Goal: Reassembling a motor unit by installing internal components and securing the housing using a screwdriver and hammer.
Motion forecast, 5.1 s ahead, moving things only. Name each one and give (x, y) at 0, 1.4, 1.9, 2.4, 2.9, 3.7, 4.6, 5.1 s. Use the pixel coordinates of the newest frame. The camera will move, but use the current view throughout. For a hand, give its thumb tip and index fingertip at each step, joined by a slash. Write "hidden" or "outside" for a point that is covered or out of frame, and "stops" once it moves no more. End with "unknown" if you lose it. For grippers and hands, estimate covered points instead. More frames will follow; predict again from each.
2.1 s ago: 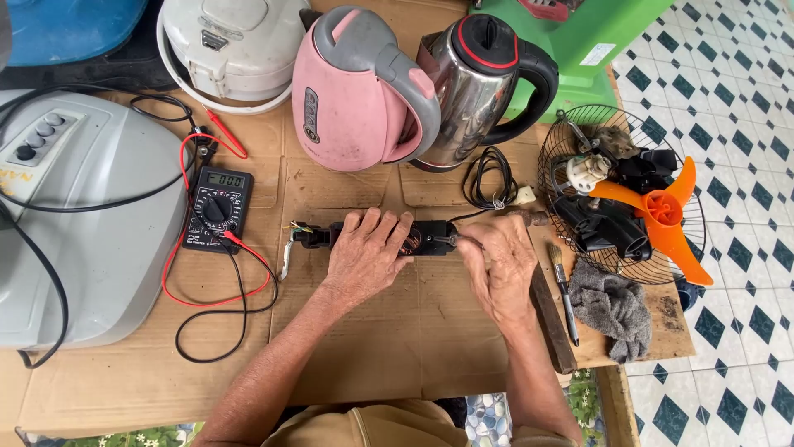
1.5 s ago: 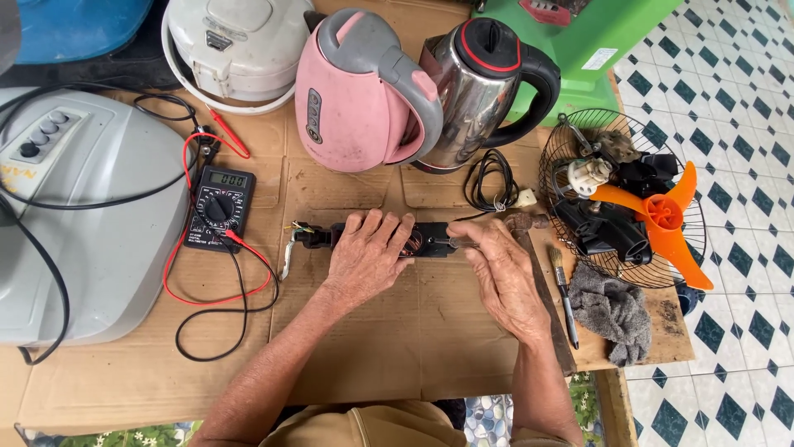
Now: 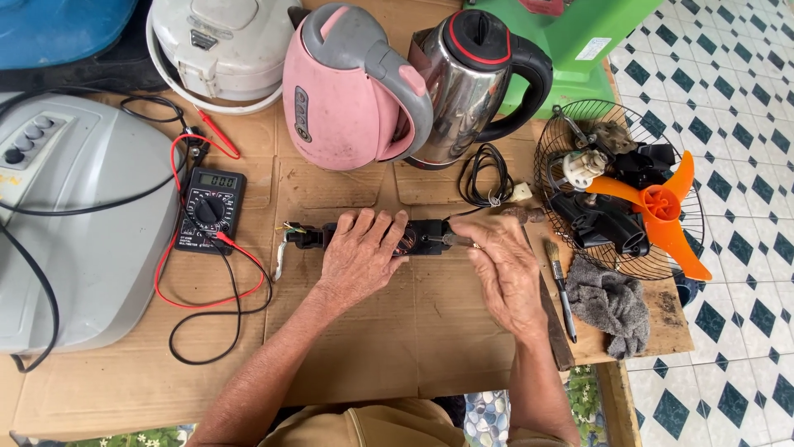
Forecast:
right hand: (469, 246)/(452, 225) (449, 224)/(462, 220) (451, 234)/(458, 221) (456, 239)/(448, 225) (457, 240)/(443, 213) (471, 235)/(473, 221) (441, 239)/(457, 235) (457, 245)/(460, 237)

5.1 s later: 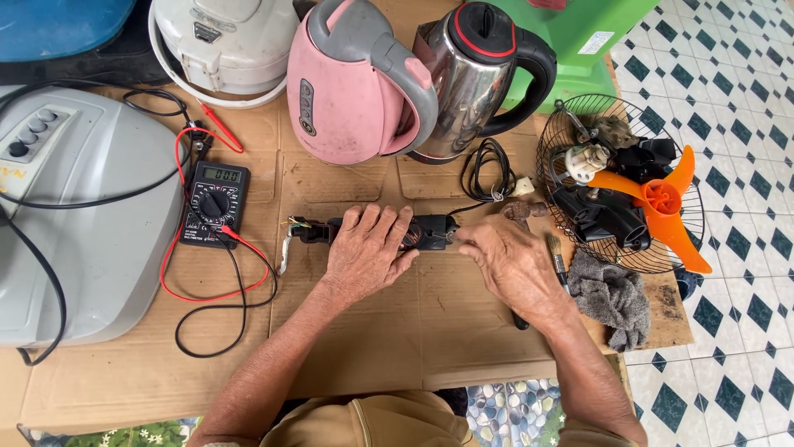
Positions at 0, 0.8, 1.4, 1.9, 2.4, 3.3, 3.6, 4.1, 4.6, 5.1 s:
slim clear-handled screwdriver: (457, 241) (455, 251) (457, 247) (466, 245) (464, 244) hidden hidden (464, 256) (467, 242) hidden
right hand: (461, 240)/(464, 232) (472, 259)/(467, 260) (464, 251)/(479, 256) (473, 252)/(486, 248) (480, 244)/(481, 243) (465, 253)/(463, 251) (460, 272)/(458, 274) (480, 261)/(486, 269) (472, 246)/(479, 241) (462, 244)/(469, 247)

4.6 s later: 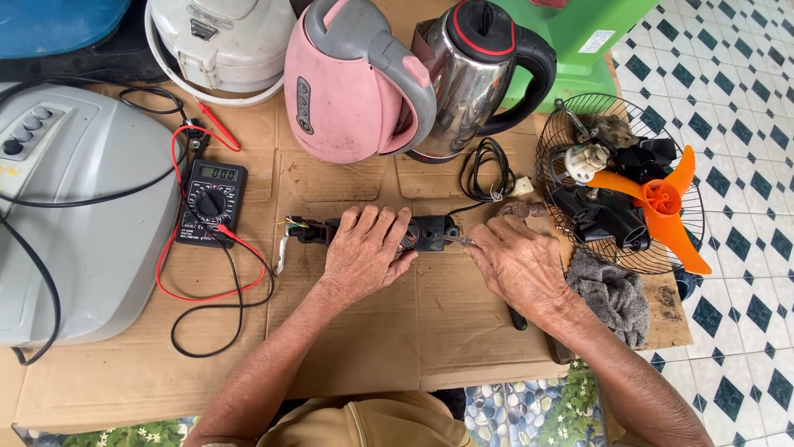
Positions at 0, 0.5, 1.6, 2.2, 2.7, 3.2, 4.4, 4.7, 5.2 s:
slim clear-handled screwdriver: (466, 242) hidden (447, 240) hidden hidden (488, 255) (461, 244) (460, 238) (448, 242)
left hand: (413, 249)/(405, 209) (415, 250)/(405, 210) (413, 251)/(406, 212) (397, 243)/(401, 216) (413, 252)/(406, 211) stops
right hand: (472, 246)/(479, 241) (462, 244)/(469, 247) (466, 241)/(471, 246) (415, 256)/(402, 256) (478, 254)/(475, 258) (491, 266)/(497, 261) (474, 248)/(477, 247) (470, 240)/(477, 241) (464, 249)/(469, 246)

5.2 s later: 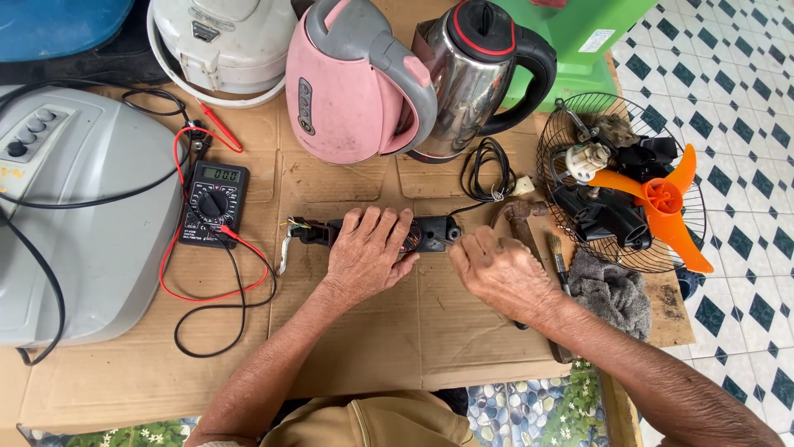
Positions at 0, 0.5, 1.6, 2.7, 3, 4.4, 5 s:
right hand: (466, 249)/(471, 246) (468, 247)/(473, 251) (466, 237)/(469, 245) (467, 247)/(466, 252) (464, 229)/(471, 239) (472, 247)/(471, 236) (449, 245)/(451, 250)

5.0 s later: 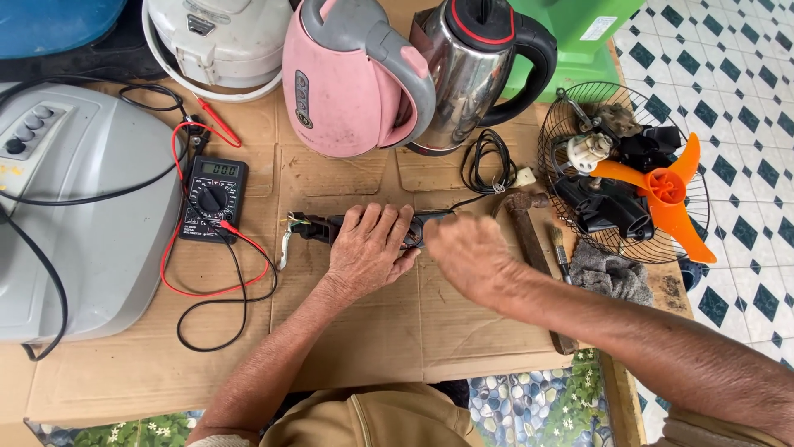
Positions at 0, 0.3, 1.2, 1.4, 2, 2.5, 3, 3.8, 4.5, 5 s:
slim clear-handled screwdriver: (451, 225) (449, 222) hidden hidden (458, 235) (452, 232) hidden hidden hidden (447, 209)
left hand: (415, 244)/(406, 208) (413, 246)/(406, 208) (414, 245)/(404, 206) (414, 246)/(404, 207) (413, 245)/(405, 204) (414, 244)/(405, 204) (414, 244)/(404, 203) (415, 243)/(405, 202) (412, 241)/(401, 198) (399, 241)/(404, 194)
right hand: (450, 238)/(451, 243) (461, 208)/(466, 213) (461, 256)/(458, 255) (465, 233)/(464, 241) (471, 242)/(470, 230) (471, 234)/(467, 225) (460, 246)/(460, 243) (461, 236)/(457, 233) (458, 223)/(460, 228) (465, 199)/(468, 210)

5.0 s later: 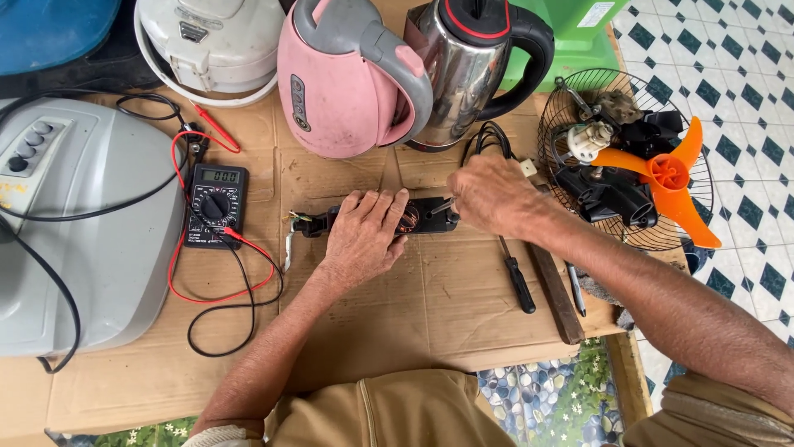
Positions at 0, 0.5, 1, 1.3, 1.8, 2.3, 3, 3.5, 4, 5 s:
black plastic motor housing: (381, 217) (380, 215) (381, 207) (380, 207) (385, 202) (388, 197) (392, 192) (389, 192) stops
slim clear-handled screwdriver: (448, 204) (449, 209) (440, 196) (446, 196) (501, 218) (481, 255) stops
rusty claw hammer with wooden handle: (545, 262) (545, 262) (545, 262) (545, 262) (545, 262) (545, 262) (547, 253) (542, 259) (495, 256) (479, 239)
left hand: (401, 237)/(404, 190) (397, 233)/(401, 174) (376, 227)/(368, 179) (376, 227)/(369, 178) (374, 216)/(363, 178) (358, 218)/(342, 173) (362, 220)/(354, 177) (362, 218)/(345, 178) (361, 220)/(343, 181) (361, 225)/(344, 187)
right hand: (466, 193)/(470, 203) (471, 200)/(466, 204) (458, 184)/(465, 191) (472, 190)/(471, 193) (516, 222)/(518, 220) (472, 256)/(480, 251) (536, 264)/(558, 250) (546, 265)/(524, 264) (485, 262)/(481, 264) (467, 245)/(475, 233)

